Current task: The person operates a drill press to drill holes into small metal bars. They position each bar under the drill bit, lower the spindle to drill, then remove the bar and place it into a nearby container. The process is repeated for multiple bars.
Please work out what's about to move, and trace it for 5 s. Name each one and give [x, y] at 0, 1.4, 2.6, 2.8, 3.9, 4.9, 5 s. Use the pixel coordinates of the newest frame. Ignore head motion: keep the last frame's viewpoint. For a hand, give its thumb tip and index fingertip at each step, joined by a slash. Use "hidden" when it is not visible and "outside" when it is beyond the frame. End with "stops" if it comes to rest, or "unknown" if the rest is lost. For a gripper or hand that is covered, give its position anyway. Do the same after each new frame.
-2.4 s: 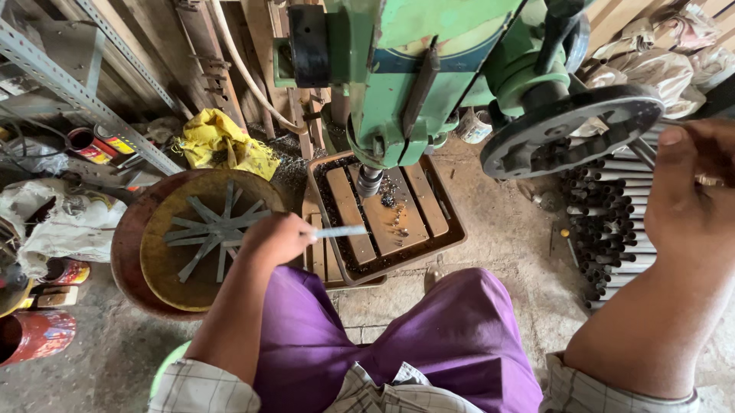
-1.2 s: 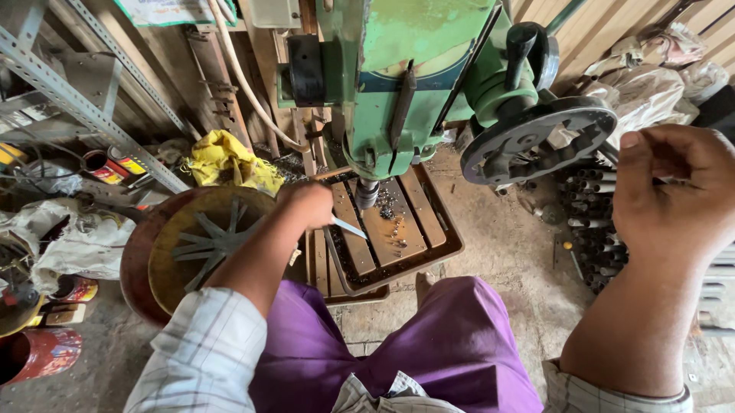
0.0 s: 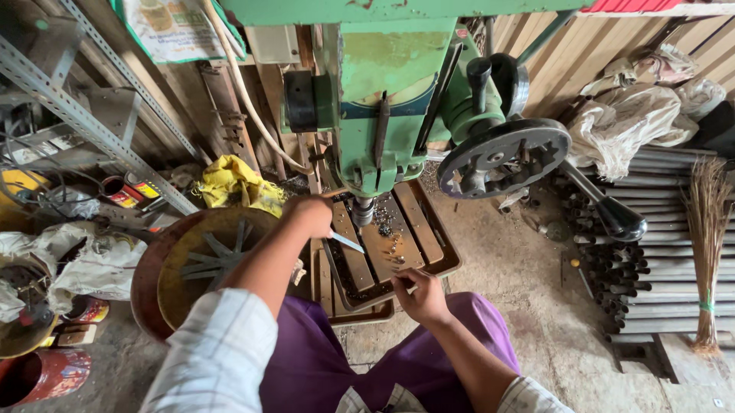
flat grey metal bar: [339, 239] [336, 204] [339, 201] [309, 176] [282, 135] [310, 148] [312, 148]
left hand: [327, 234]/[314, 226] [327, 204]/[319, 190] [328, 187]/[317, 180] [294, 151]/[286, 154] [318, 149]/[310, 141] [342, 178]/[335, 170] [340, 175]/[334, 167]
right hand: [396, 280]/[397, 277] [401, 274]/[402, 272] [405, 274]/[405, 274] [407, 272]/[407, 272] [411, 274]/[410, 275] stops

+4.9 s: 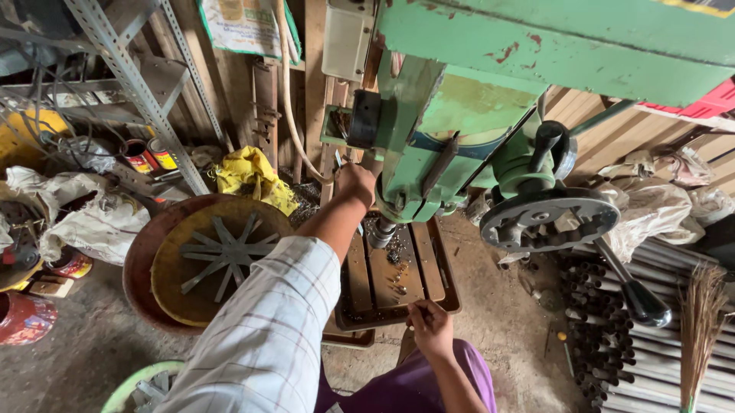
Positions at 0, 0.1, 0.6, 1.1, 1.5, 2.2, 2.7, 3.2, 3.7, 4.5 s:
flat grey metal bar: [340, 162] [342, 162] [350, 194] [329, 173] [312, 156] [327, 283] [322, 217] [318, 221] [334, 290] [403, 283]
left hand: [363, 197]/[358, 187] [362, 193]/[358, 185] [346, 168]/[339, 164] [345, 147]/[335, 144] [350, 182]/[340, 181] [313, 283]/[306, 279] [309, 218]/[296, 224] [307, 241]/[298, 241] [318, 291]/[308, 288] [412, 317]/[414, 318]
right hand: [411, 307]/[409, 308] [413, 307]/[410, 307] [413, 302]/[411, 302] [413, 305]/[412, 305] [405, 306]/[405, 307] [406, 301]/[405, 306] [418, 297]/[417, 297] [417, 299]/[415, 300] [436, 294]/[433, 294] [418, 328]/[415, 308]

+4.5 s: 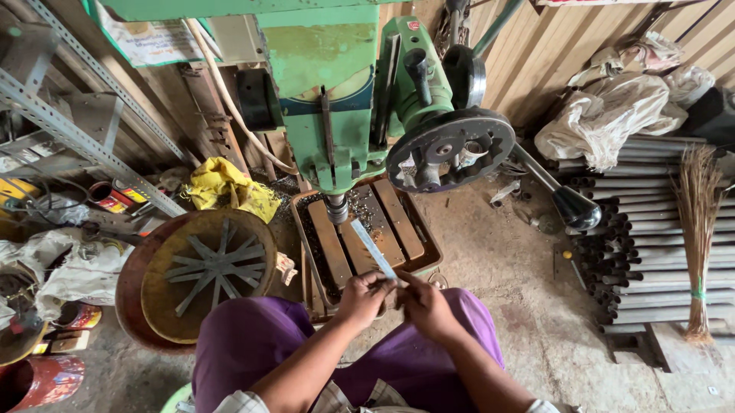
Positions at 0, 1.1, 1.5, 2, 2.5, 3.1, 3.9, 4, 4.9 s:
flat grey metal bar: [377, 255] [386, 249] [381, 241] [384, 213] [392, 207] [418, 231] [406, 243] [413, 250] [394, 233]
left hand: [393, 284]/[396, 285] [332, 260]/[333, 261] [332, 260]/[333, 261] [332, 261]/[333, 263] [336, 263]/[335, 265] [335, 263]/[334, 264] [336, 266]/[332, 267] stops
right hand: [398, 294]/[395, 275] [420, 248]/[417, 249] [413, 243]/[409, 242] [403, 219]/[402, 221] [403, 218]/[402, 219] [433, 249]/[431, 247] [416, 252]/[419, 249] [423, 247]/[422, 247] [409, 240]/[407, 240]

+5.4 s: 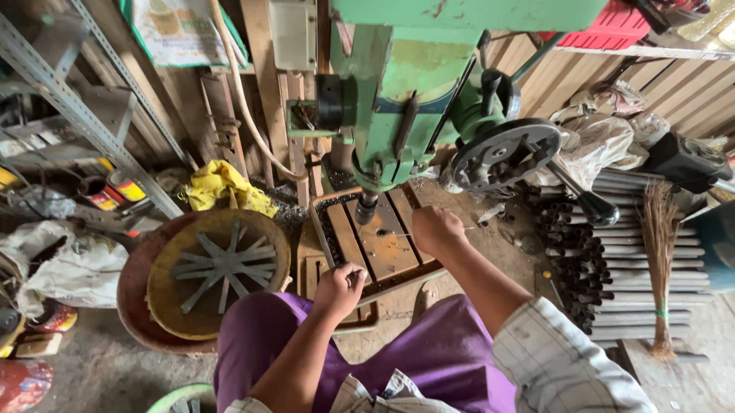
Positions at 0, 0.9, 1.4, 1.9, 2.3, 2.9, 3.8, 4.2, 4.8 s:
flat grey metal bar: [411, 235] [408, 200] [387, 246] [371, 258] [421, 216] [446, 216] [320, 248] stops
drill press feed lever with black knobs: [568, 184] [568, 184] [568, 184] [568, 184] [568, 184] [568, 184] [568, 184] [545, 182] [517, 197]
left hand: [364, 271]/[364, 274] [364, 270]/[364, 273] [364, 276]/[363, 276] [367, 280]/[365, 281] [368, 280]/[367, 279] [368, 281]/[366, 280] [312, 254]/[319, 242] [320, 250]/[321, 251] [319, 250]/[321, 253]
right hand: [421, 229]/[422, 227] [424, 212]/[423, 214] [403, 264]/[403, 264] [384, 281]/[391, 287] [426, 244]/[426, 247] [431, 225]/[433, 229] [524, 253]/[512, 256] [548, 196]/[550, 181] [506, 208]/[501, 214]

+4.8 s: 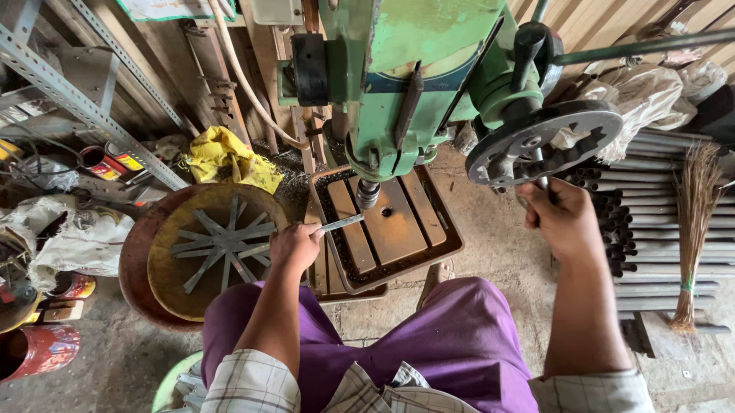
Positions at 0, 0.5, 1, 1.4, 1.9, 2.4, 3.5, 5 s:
flat grey metal bar: [317, 232] [316, 231] [317, 230] [316, 230] [320, 225] [322, 220] [312, 230] [293, 229]
drill press feed lever with black knobs: [541, 174] [534, 175] [532, 174] [536, 176] [524, 173] [516, 155] [511, 168] [543, 163]
left hand: [320, 232]/[322, 234] [320, 232]/[322, 229] [320, 231]/[322, 234] [319, 232]/[321, 233] [320, 228]/[319, 225] [322, 224]/[317, 216] [318, 232]/[316, 226] [294, 228]/[294, 230]
right hand: [528, 188]/[522, 195] [522, 185]/[513, 193] [517, 183]/[511, 190] [518, 181]/[519, 200] [513, 174]/[514, 187] [508, 161]/[509, 170] [499, 164]/[500, 175] [528, 187]/[540, 203]

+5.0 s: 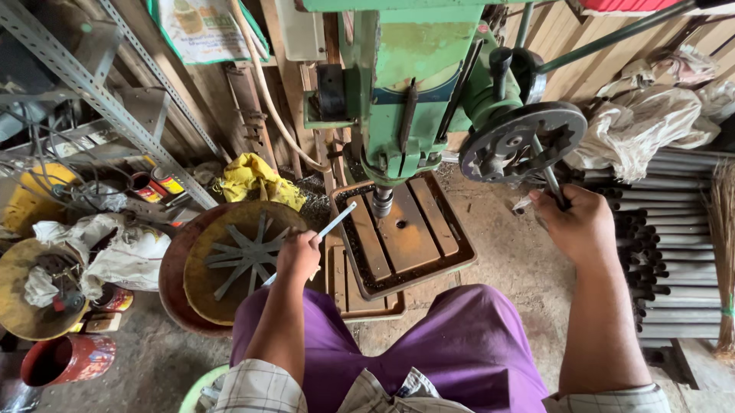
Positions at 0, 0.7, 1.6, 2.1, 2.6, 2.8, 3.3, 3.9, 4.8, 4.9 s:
flat grey metal bar: [315, 239] [307, 209] [338, 240] stops
drill press feed lever with black knobs: [549, 174] [550, 181] [550, 184] [549, 184] [549, 187] [547, 186] [534, 186] stops
left hand: [316, 238]/[316, 240] [308, 217]/[298, 229] [340, 237]/[338, 238] [341, 237]/[338, 241] stops
right hand: [535, 197]/[548, 213] [532, 195]/[554, 219] [530, 196]/[540, 207] [527, 195]/[536, 207] [527, 195]/[533, 204] [526, 194]/[532, 204] [521, 187]/[521, 201] [518, 183]/[520, 192] stops

